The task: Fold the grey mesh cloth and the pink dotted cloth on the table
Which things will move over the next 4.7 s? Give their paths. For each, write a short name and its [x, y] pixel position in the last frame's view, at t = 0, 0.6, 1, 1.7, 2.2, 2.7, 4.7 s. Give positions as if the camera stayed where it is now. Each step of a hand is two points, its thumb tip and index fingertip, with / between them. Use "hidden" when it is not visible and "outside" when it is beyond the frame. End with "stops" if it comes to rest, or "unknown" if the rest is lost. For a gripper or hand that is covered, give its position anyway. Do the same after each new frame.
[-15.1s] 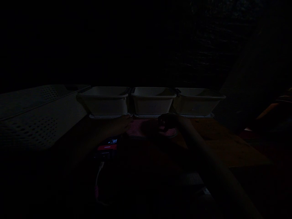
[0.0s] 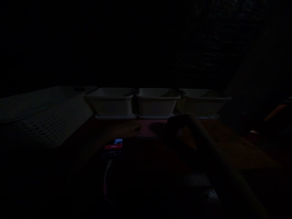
pink dotted cloth: [155, 129] [155, 129] [155, 129] [155, 129] [155, 129] [155, 129] [150, 126]
left hand: [139, 132]/[137, 133] [139, 126]/[140, 127] [134, 124]/[137, 124] [134, 123]/[137, 122] [136, 121]/[139, 121] [137, 118]/[141, 118] [132, 114]/[138, 115]

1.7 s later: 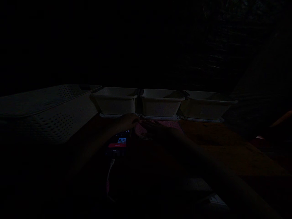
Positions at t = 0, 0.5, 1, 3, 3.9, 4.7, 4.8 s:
pink dotted cloth: [158, 129] [158, 129] [158, 130] [153, 126] [149, 122] [152, 125] [152, 125]
left hand: [137, 123]/[140, 122] [139, 121]/[142, 121] [141, 118]/[144, 118] [136, 113]/[141, 115] [143, 114]/[148, 110] [146, 118]/[151, 108] [147, 117]/[152, 108]
right hand: [150, 137]/[139, 131] [147, 135]/[141, 127] [146, 126]/[143, 124] [172, 112]/[174, 113] [153, 115]/[148, 114] [147, 114]/[150, 113] [148, 113]/[151, 112]

